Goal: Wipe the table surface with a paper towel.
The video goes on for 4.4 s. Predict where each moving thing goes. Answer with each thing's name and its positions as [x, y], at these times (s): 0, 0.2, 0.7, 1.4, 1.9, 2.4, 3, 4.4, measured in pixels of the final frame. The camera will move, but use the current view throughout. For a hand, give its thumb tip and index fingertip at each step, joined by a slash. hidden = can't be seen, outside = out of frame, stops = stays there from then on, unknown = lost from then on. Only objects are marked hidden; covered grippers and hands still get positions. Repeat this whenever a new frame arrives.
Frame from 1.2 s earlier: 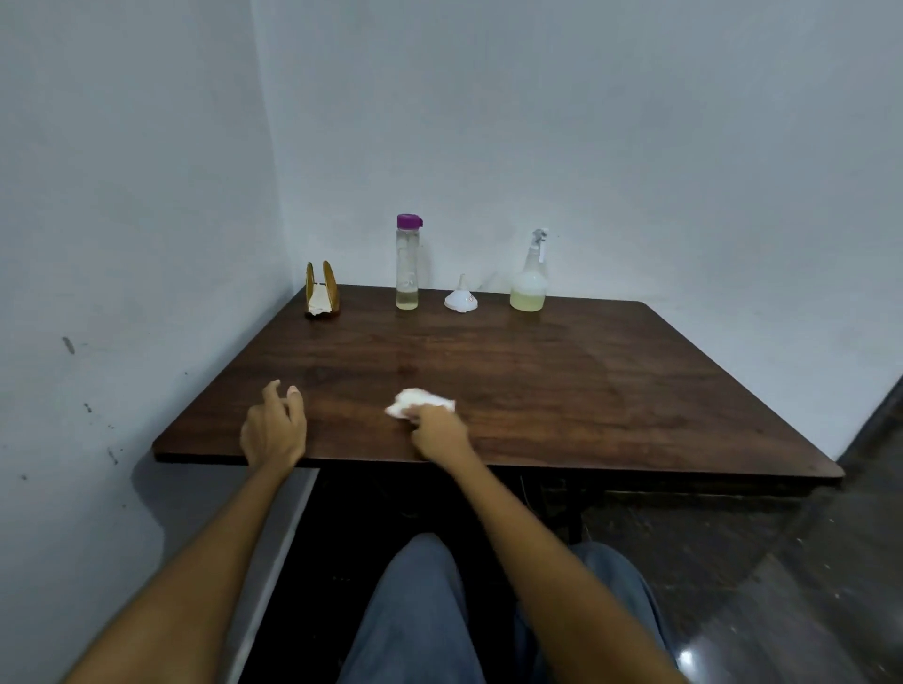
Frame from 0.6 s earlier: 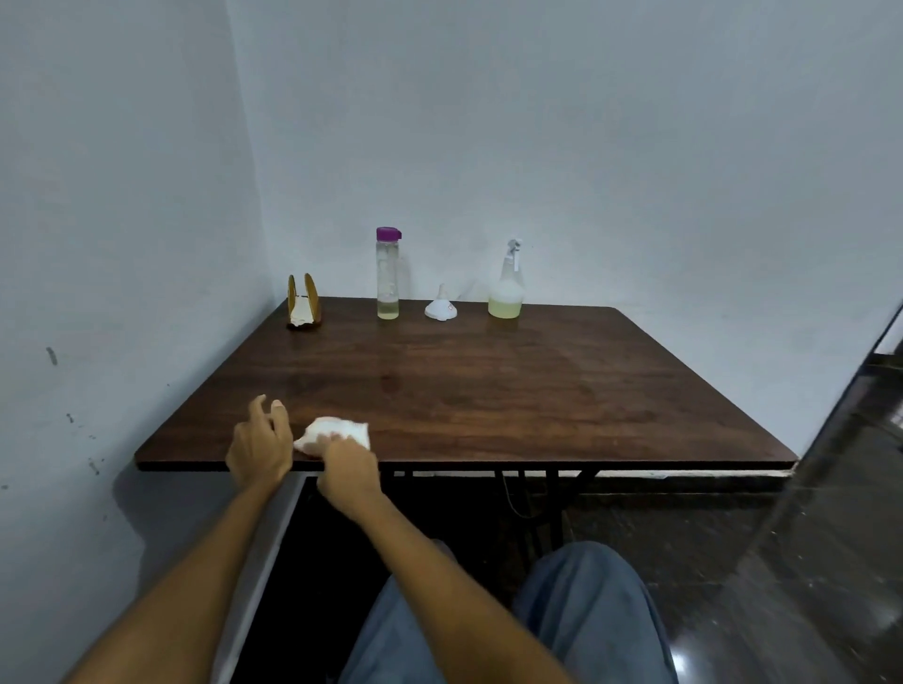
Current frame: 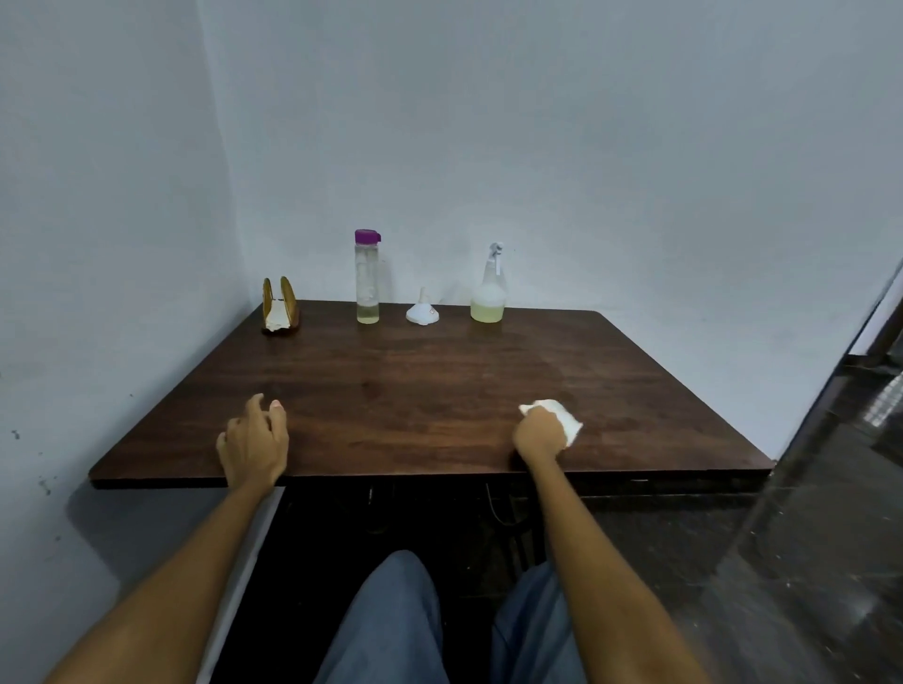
white paper towel: [556, 419] [387, 417] [565, 394] [278, 369] [485, 372] [397, 402] [506, 425] outside
left hand: [271, 406]/[254, 400] [273, 407]/[257, 403] [259, 371]/[246, 375] [225, 351]/[218, 363] [231, 370]/[222, 379] [294, 383]/[274, 381] [414, 384]/[398, 378] [749, 652]/[745, 662]
right hand: [533, 410]/[534, 415] [383, 445]/[362, 428] [540, 394]/[543, 392] [273, 388]/[261, 382] [466, 376]/[465, 376] [404, 427]/[386, 410] [509, 454]/[486, 430] outside

